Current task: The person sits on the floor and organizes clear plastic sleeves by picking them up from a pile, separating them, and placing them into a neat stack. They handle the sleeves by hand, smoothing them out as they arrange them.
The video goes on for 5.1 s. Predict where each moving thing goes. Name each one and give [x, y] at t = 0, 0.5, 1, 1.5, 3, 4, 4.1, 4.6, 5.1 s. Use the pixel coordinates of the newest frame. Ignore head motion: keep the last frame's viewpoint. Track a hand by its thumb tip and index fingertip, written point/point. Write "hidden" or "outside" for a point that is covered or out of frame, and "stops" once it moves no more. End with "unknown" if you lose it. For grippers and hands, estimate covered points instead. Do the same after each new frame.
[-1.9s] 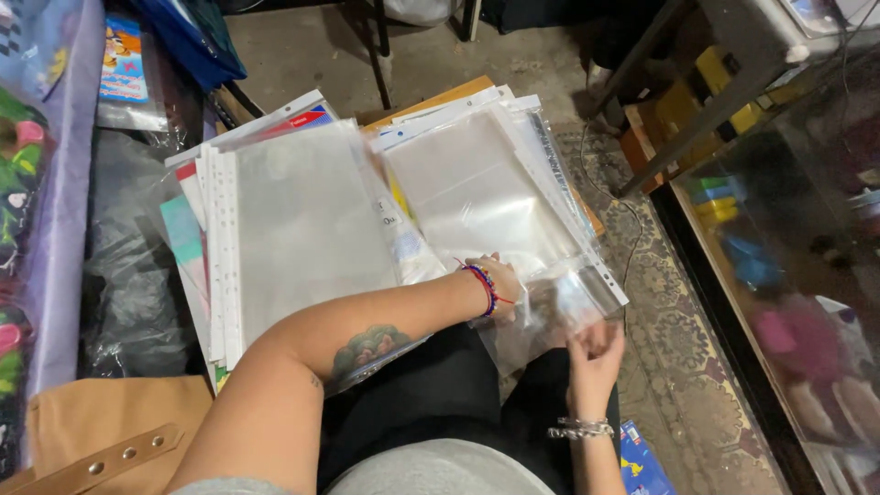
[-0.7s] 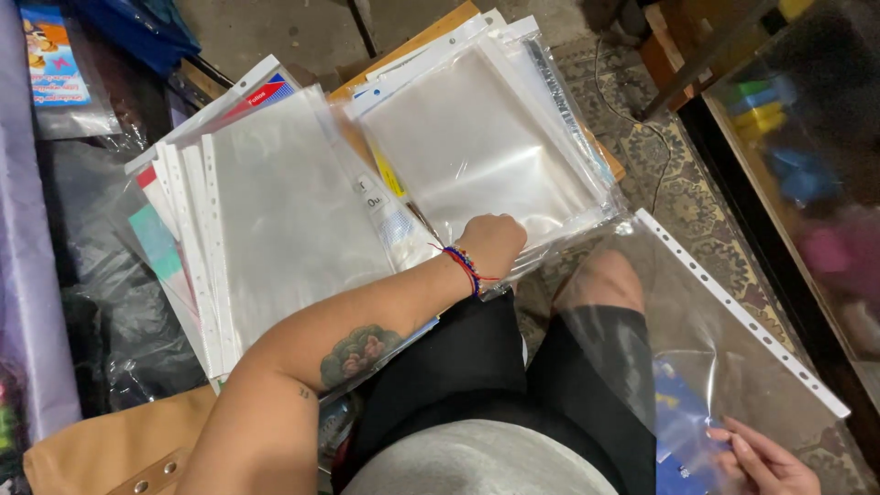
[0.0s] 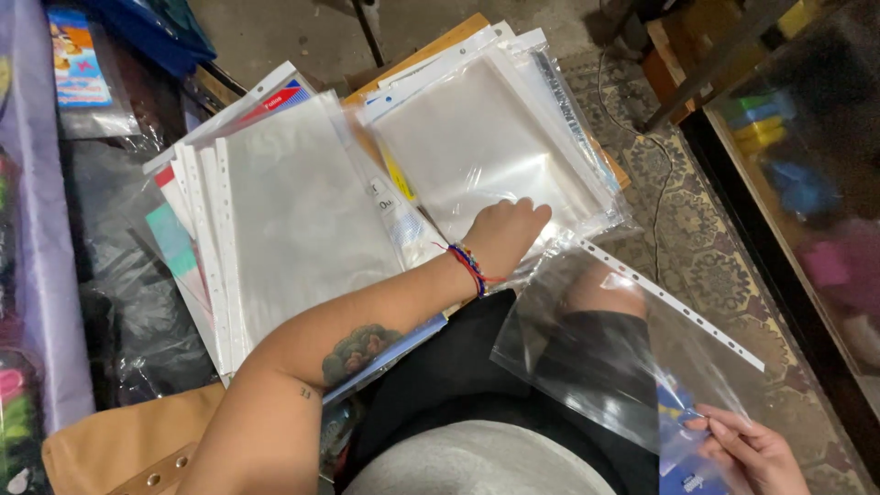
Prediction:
clear punched plastic sleeve: [626, 355] [643, 317] [620, 311] [612, 322] [481, 166] [484, 173] stops
clear punched plastic sleeve: [309, 220] [309, 220] [309, 220] [309, 220] [309, 220] [309, 220] [309, 220] [332, 232] [332, 230]
left hand: [503, 232]/[526, 227] [466, 255]/[513, 221] [473, 264]/[505, 239] [488, 268]/[497, 270] [540, 319]/[528, 237] [513, 231]/[498, 227] [447, 172]/[431, 160] [273, 212]/[220, 195] [320, 184]/[316, 193]
right hand: [715, 428]/[700, 407] [697, 398]/[694, 377] [676, 408]/[675, 386] [658, 402]/[662, 381] [540, 238]/[546, 222] [537, 267]/[543, 273] [518, 281]/[521, 289] [436, 375]/[425, 355] [432, 402]/[472, 354]

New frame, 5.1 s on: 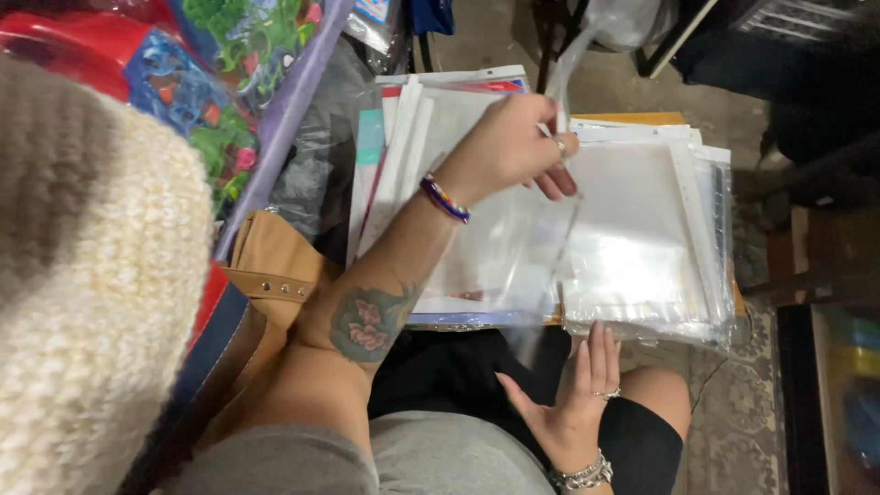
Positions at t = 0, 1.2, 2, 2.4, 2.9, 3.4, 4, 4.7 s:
clear punched plastic sleeve: [550, 186] [704, 465] [700, 457] [682, 416] [693, 443] [654, 376] [634, 270] [628, 237]
clear packaging bag of sleeves: [635, 231] [619, 225] [630, 216] [636, 217] [633, 214] [623, 217] [617, 211] [615, 202]
left hand: [570, 148]/[560, 153] [594, 313]/[631, 278] [607, 290]/[631, 296] [581, 291]/[641, 286] [576, 286]/[597, 291] [578, 307]/[611, 308] [620, 318]/[649, 289] [617, 308]/[627, 302]
right hand: [504, 372]/[587, 343] outside outside outside outside [681, 444]/[688, 431] [654, 328]/[673, 320] [650, 280]/[663, 276]

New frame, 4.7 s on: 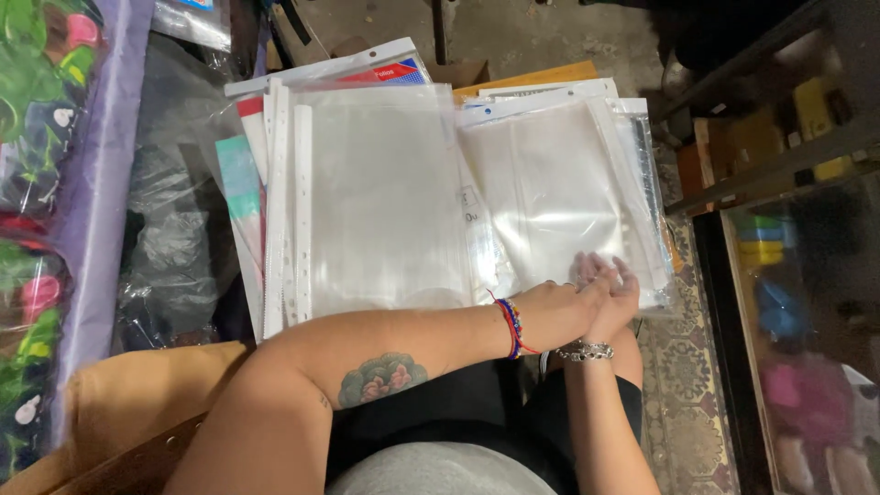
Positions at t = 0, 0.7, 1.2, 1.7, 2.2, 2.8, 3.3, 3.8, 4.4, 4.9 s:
clear punched plastic sleeve: [571, 213] [573, 206] [577, 195] [569, 188] [576, 191] [576, 193] [573, 182] [571, 189] [573, 191] [572, 200]
clear packaging bag of sleeves: [557, 195] [560, 197] [565, 190] [568, 192] [576, 196] [574, 195] [574, 192] [564, 193] [571, 188] [566, 201]
left hand: [580, 309]/[588, 299] [587, 300]/[590, 292] [601, 310]/[621, 266] [603, 330]/[607, 306] [610, 314]/[636, 278] [615, 320]/[629, 285] [608, 329]/[613, 306] [596, 327]/[629, 281] [615, 304]/[625, 279] [599, 355]/[607, 308]
right hand: [603, 265]/[615, 256] [578, 278]/[593, 248] [555, 223]/[564, 197] [545, 199]/[516, 167] [524, 181]/[514, 135] [510, 182]/[485, 136] [501, 168]/[486, 134] [488, 171]/[473, 142] [509, 209]/[506, 169] [535, 267]/[549, 221]

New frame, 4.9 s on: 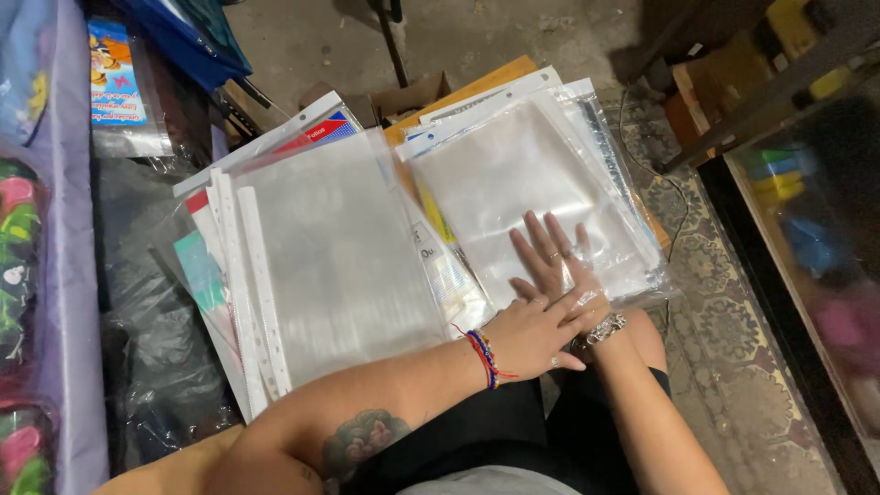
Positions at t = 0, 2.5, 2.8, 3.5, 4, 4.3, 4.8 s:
clear punched plastic sleeve: [344, 264] [329, 336] [588, 252] [615, 295] [693, 338] [682, 402] [748, 421]
left hand: [585, 364]/[587, 310] [324, 223]/[332, 231] [653, 292]/[647, 302] [583, 259]/[574, 246] [539, 262]/[555, 258] [544, 341]/[546, 281] [532, 310]/[553, 310]

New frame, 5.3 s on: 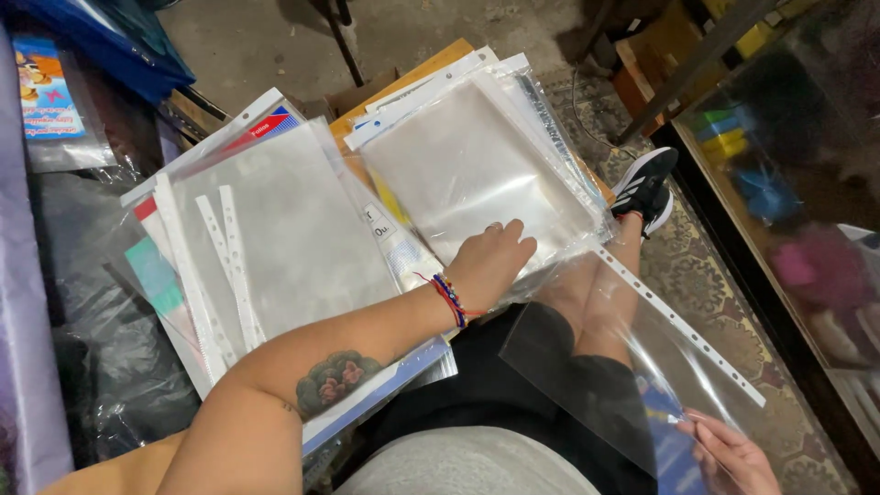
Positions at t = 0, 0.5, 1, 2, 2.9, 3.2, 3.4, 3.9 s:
clear punched plastic sleeve: [633, 364] [630, 327] [781, 323] [613, 353] [602, 388] [583, 377] [590, 382] [600, 345]
left hand: [492, 262]/[511, 259] [472, 291]/[529, 237] [483, 277]/[521, 243] [499, 275]/[547, 232] [552, 238]/[595, 211] [551, 240]/[573, 218] [546, 269]/[571, 237] [554, 279]/[544, 234]
right hand: [702, 434]/[689, 413] [687, 404]/[679, 382] [806, 443]/[798, 414] [661, 433]/[638, 406] [618, 447]/[601, 423] [598, 449]/[583, 427] [609, 447]/[591, 420] [651, 400]/[674, 385]

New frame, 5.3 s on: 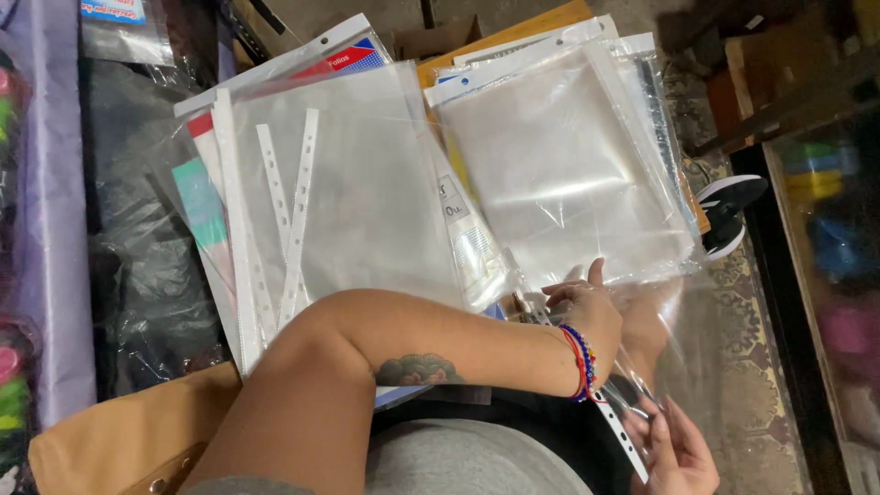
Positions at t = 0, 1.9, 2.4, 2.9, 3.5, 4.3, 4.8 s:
clear punched plastic sleeve: [633, 351] [574, 190] stops
clear punched plastic sleeve: [371, 213] [371, 213] [353, 233] outside [678, 307] [721, 416] [660, 407]
clear packaging bag of sleeves: [561, 165] [570, 200] [570, 200] [570, 200] [570, 200] [566, 166] [570, 168]
left hand: [584, 315]/[595, 274] [394, 69]/[394, 71] [329, 105]/[318, 76] outside [547, 208]/[560, 209] [550, 280]/[567, 268] [575, 255]/[601, 220]

